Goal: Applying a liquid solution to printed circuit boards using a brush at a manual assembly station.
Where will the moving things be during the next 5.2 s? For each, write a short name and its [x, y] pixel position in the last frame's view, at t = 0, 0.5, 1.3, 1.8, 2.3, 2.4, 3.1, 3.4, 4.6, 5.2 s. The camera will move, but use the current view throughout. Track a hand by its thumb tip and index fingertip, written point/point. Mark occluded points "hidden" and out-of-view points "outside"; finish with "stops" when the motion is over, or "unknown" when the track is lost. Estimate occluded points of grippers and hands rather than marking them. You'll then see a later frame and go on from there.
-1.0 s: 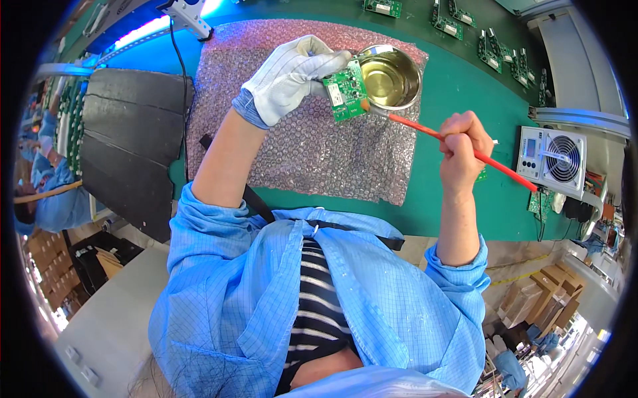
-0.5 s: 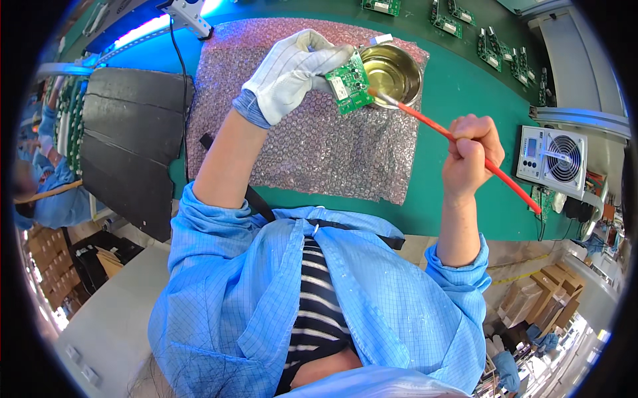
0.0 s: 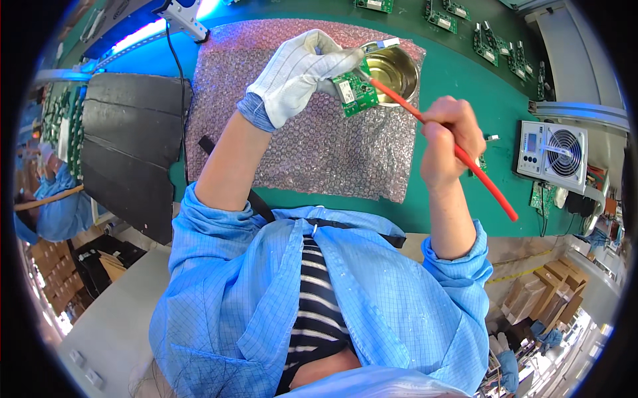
red-handled brush: [442, 136] [461, 140] [437, 144] [429, 138] [449, 131] [449, 130] [448, 117] [450, 115] [458, 131] [450, 128]
green circuit board: [355, 88] [350, 84] [351, 61] [346, 56] outside outside outside stops
left hand: [349, 61]/[345, 60] [344, 58]/[335, 60] [327, 44]/[336, 45] [326, 37]/[324, 36] outside outside outside outside outside outside
right hand: [435, 128]/[432, 127] [456, 138]/[456, 138] [440, 136]/[435, 135] [429, 134]/[425, 135] [458, 138]/[458, 135] [458, 137]/[458, 135] [459, 121]/[458, 123] [461, 119]/[460, 121] [464, 122]/[459, 124] [456, 130]/[454, 127]

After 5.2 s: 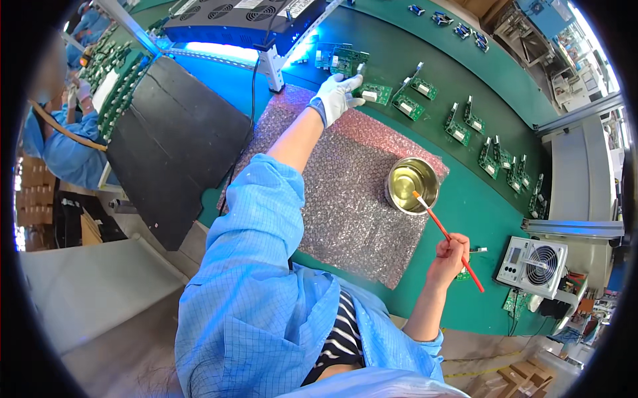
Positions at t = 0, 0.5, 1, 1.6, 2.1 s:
red-handled brush: [450, 239] [447, 238] [449, 238] [448, 233] [466, 238]
green circuit board: [374, 94] [387, 93] [378, 79] [398, 118] [380, 152]
left hand: [356, 77]/[354, 75] [371, 79]/[354, 70] [362, 67]/[358, 66] [381, 102]/[392, 100] [373, 123]/[380, 122]
right hand: [454, 241]/[453, 239] [453, 238]/[451, 236] [455, 239]/[453, 236] [449, 229]/[447, 229] [466, 234]/[463, 232]

